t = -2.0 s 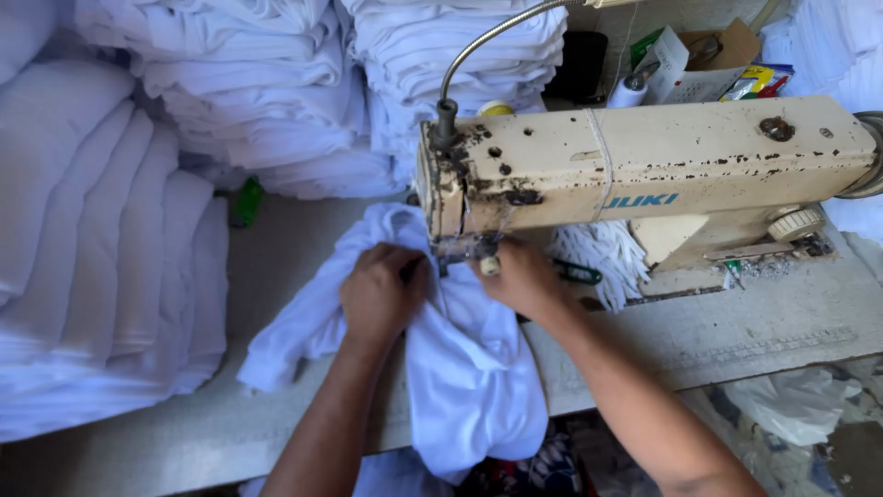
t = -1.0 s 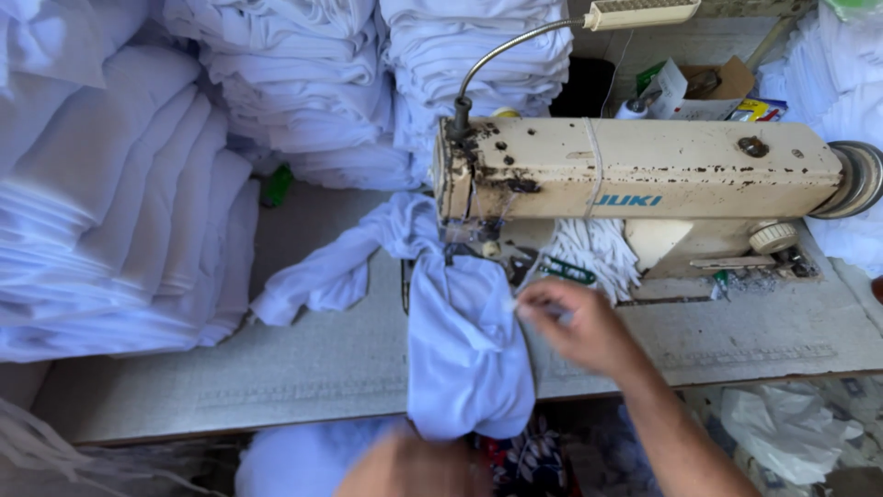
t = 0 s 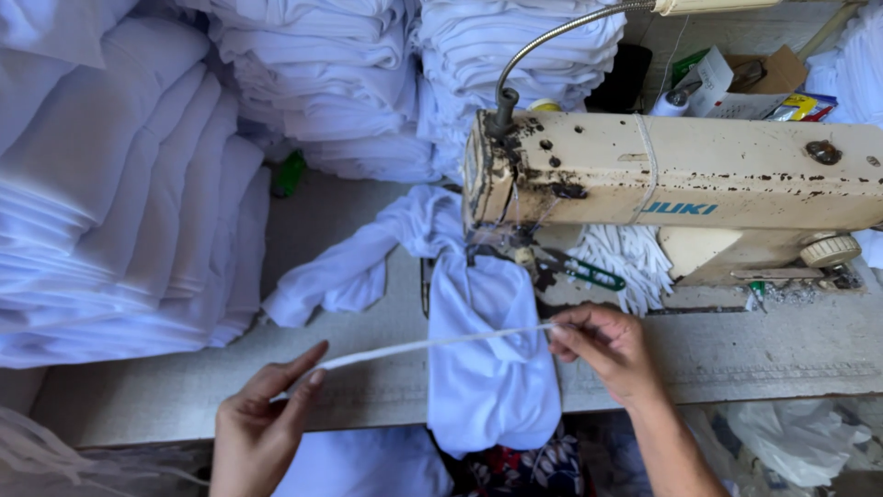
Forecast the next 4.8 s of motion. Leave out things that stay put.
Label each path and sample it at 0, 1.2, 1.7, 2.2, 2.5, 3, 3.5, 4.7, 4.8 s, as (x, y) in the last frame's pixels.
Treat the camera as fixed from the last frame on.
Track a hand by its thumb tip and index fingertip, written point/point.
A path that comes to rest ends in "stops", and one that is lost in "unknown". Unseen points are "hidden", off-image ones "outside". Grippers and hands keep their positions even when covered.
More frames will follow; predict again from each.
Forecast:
white fabric garment: (490, 352) (490, 352) (490, 352) (490, 352) (499, 354) (492, 355) (492, 357) (444, 355) (446, 352)
thin white strip: (435, 344) (468, 369) (475, 304) (483, 293) (481, 284) (472, 265) hidden hidden hidden
green thread snips: (586, 271) (586, 271) (586, 271) (586, 271) (586, 271) (586, 271) (586, 271) (571, 247) (575, 243)
left hand: (318, 378)/(321, 347) (475, 369)/(474, 328) (469, 301)/(477, 291) (473, 285)/(469, 287) (472, 287)/(468, 278) (447, 282)/(466, 273) (454, 276)/(465, 268) (466, 291)/(468, 277) (464, 289)/(461, 276)
right hand: (558, 339)/(553, 324) (468, 367)/(478, 362) (484, 303)/(481, 297) (480, 295)/(484, 291) (483, 290)/(485, 277) (496, 273)/(475, 273) (498, 276)/(481, 271) (582, 259)/(573, 249) (584, 255)/(579, 240)

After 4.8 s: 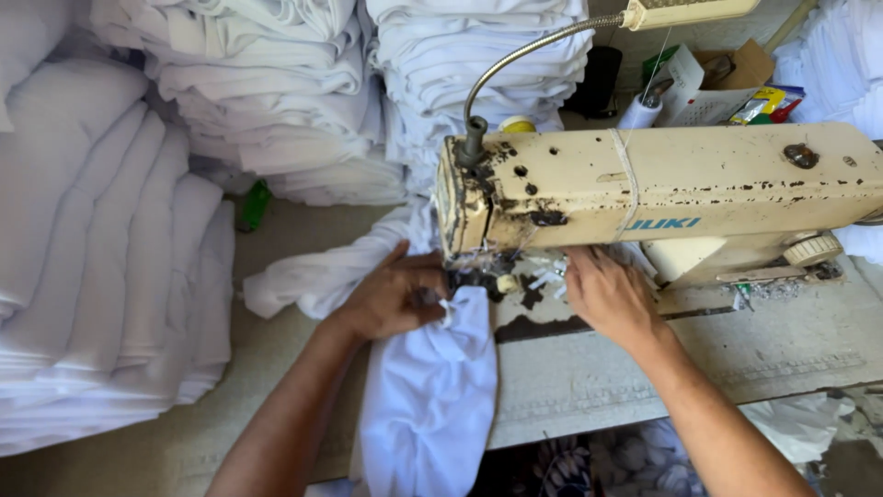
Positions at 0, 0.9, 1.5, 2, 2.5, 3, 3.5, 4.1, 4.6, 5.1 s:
white fabric garment: (432, 384) (439, 409) (402, 369) (368, 372) (368, 384) (338, 384) (347, 396) (338, 379) (365, 395) (341, 374)
green thread snips: (557, 254) (583, 292) stops
left hand: (446, 315)/(442, 300) (453, 372)/(463, 350) (378, 385)/(411, 339) (477, 445)/(489, 423) (479, 485)/(485, 447) (448, 365)/(463, 343) (411, 314)/(420, 301) (455, 338)/(448, 328) (480, 486)/(494, 434) (452, 369)/(467, 348)
right hand: (567, 266)/(561, 251) (511, 349)/(510, 286) (437, 453)/(453, 449) (512, 403)/(508, 433) (497, 430)/(474, 422) (475, 425)/(465, 424) (460, 320)/(450, 317) (466, 439)/(464, 427) (495, 424)/(475, 405) (478, 415)/(468, 407)

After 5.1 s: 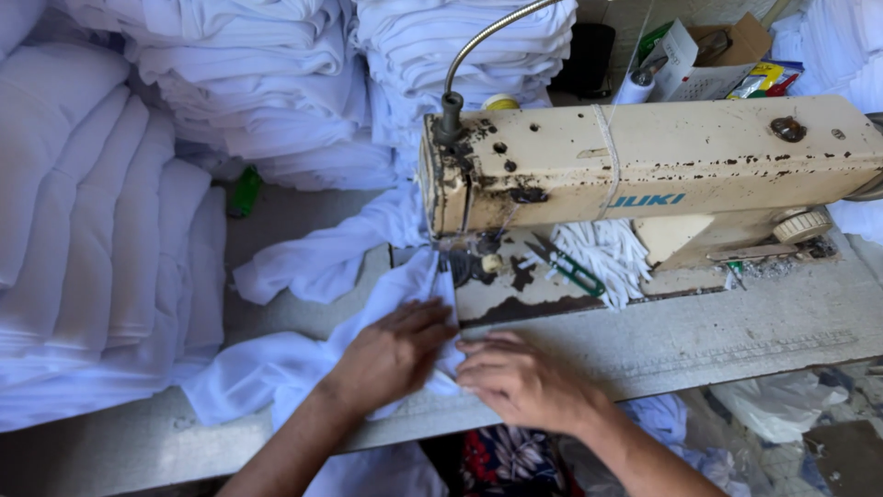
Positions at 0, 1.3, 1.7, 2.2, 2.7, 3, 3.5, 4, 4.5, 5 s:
white fabric garment: (331, 352) (359, 370) (334, 367) (315, 352) (343, 357) (333, 352) (315, 339) (333, 346) (325, 332) (297, 297)
left hand: (440, 347)/(455, 327) (464, 451)/(484, 411) (465, 372)/(438, 368) (432, 318)/(443, 305) (472, 459)/(443, 455) (434, 355)/(455, 327) (426, 312)/(445, 285) (454, 384)/(428, 391) (433, 332)/(452, 310) (381, 278)/(393, 269)
right hand: (466, 391)/(455, 383) (484, 387)/(482, 341) (465, 415)/(453, 409) (452, 348)/(448, 349) (467, 409)/(453, 388) (462, 424)/(453, 412) (456, 349)/(447, 350) (457, 413)/(450, 403) (458, 369)/(445, 366) (417, 371)/(395, 327)

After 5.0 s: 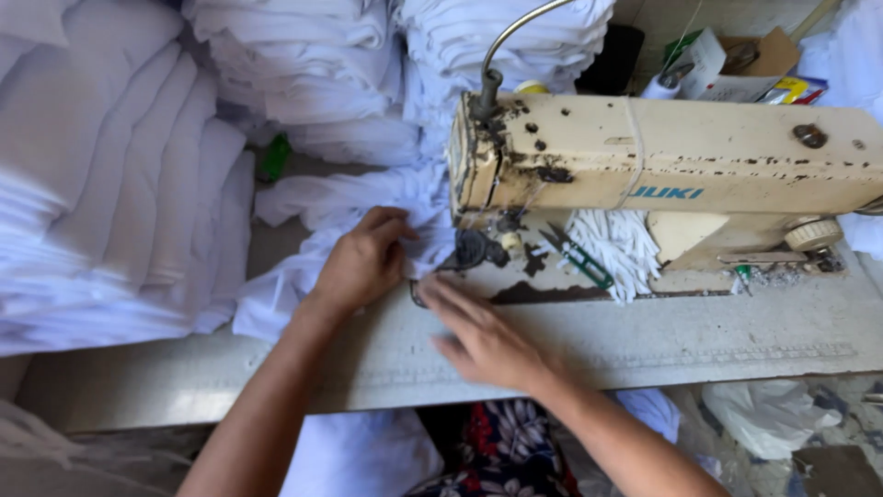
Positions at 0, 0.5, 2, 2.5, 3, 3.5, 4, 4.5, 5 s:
white fabric garment: (317, 260) (344, 252) stops
white fabric garment: hidden (381, 458) outside outside (381, 464) (479, 468) (479, 338) stops
left hand: (400, 248)/(412, 240) (411, 454)/(414, 451) outside outside (264, 470)/(267, 409) (453, 444)/(439, 456) (439, 249)/(433, 245) (444, 242)/(447, 226) (476, 398)/(500, 360)
right hand: (429, 336)/(413, 292) (416, 445)/(402, 412) outside/(421, 488) outside/(435, 487) (504, 486)/(487, 456) (501, 432)/(518, 449) (480, 245)/(492, 249) (596, 237)/(599, 232) (515, 365)/(502, 358)

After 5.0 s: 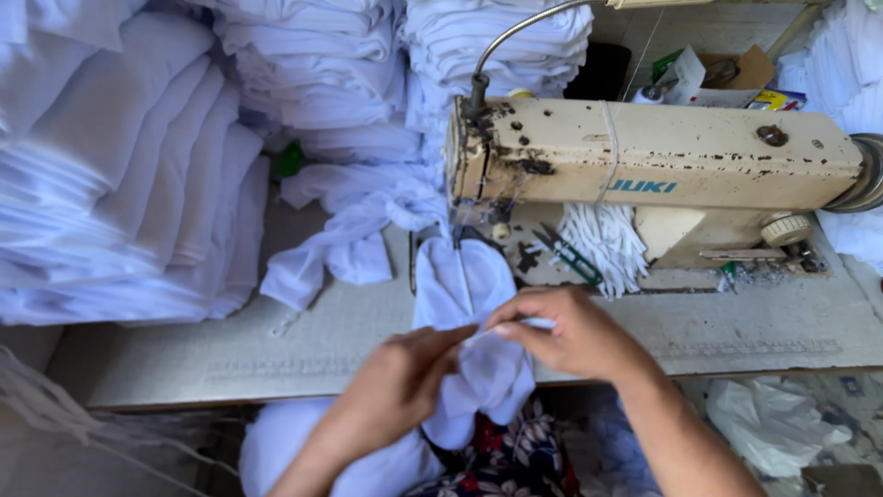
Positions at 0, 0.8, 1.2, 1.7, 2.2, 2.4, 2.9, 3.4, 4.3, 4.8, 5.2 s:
white fabric garment: (466, 311) (466, 311) (466, 311) (466, 311) (466, 311) (466, 311) (467, 292) (463, 300) (478, 303) (432, 302) (410, 297)
thin white strip: (486, 331) (411, 328) (445, 364) (449, 349) (463, 262) (462, 265) (462, 265) (461, 257) hidden hidden hidden
green thread snips: (570, 257) (570, 257) (570, 257) (570, 257) (570, 257) (570, 257) (570, 257) (570, 257) (570, 257) (556, 237) (521, 231)
left hand: (458, 358)/(481, 327) (270, 343)/(276, 340) (442, 366)/(451, 327) (446, 343)/(458, 321) (456, 256)/(451, 259) (459, 260)/(452, 264) (451, 267)/(459, 261) (441, 258)/(450, 255) (494, 274)/(471, 236) (464, 270)/(467, 248) (453, 267)/(458, 256)
right hand: (497, 336)/(486, 331) (551, 315)/(549, 308) (459, 373)/(449, 361) (453, 347)/(455, 340) (469, 263)/(466, 260) (465, 274)/(466, 271) (481, 265)/(472, 268) (482, 258)/(464, 258) (713, 264)/(709, 254) (557, 249)/(557, 237) (511, 253)/(515, 229)

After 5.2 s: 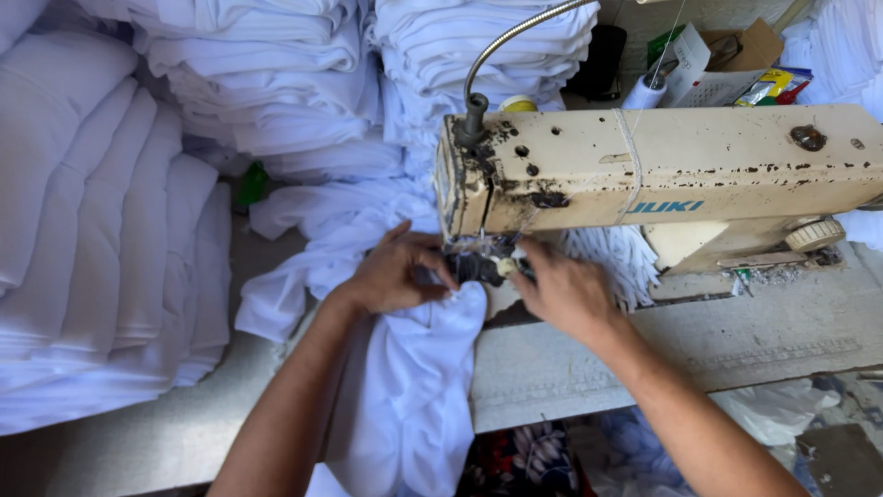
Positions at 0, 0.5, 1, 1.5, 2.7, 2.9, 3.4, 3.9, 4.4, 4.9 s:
white fabric garment: (414, 380) (405, 382) (418, 392) (360, 410) (401, 402) (400, 399) (406, 407) (360, 415) (346, 375) (342, 395)
green thread snips: (524, 251) (490, 263) (555, 260) stops
left hand: (452, 299)/(456, 285) (458, 305)/(477, 277) (461, 420)/(457, 358) (461, 328)/(456, 279) (441, 289)/(424, 294) (452, 295)/(430, 298) (437, 296)/(439, 289) (444, 335)/(447, 320) (426, 353)/(463, 323) (417, 296)/(441, 281)
right hand: (515, 276)/(517, 249) (482, 270)/(505, 282) (479, 321)/(478, 307) (440, 419)/(451, 416) (470, 385)/(466, 378) (468, 381)/(464, 372) (471, 377)/(467, 369) (475, 403)/(469, 400) (466, 404)/(463, 400) (460, 318)/(451, 315)

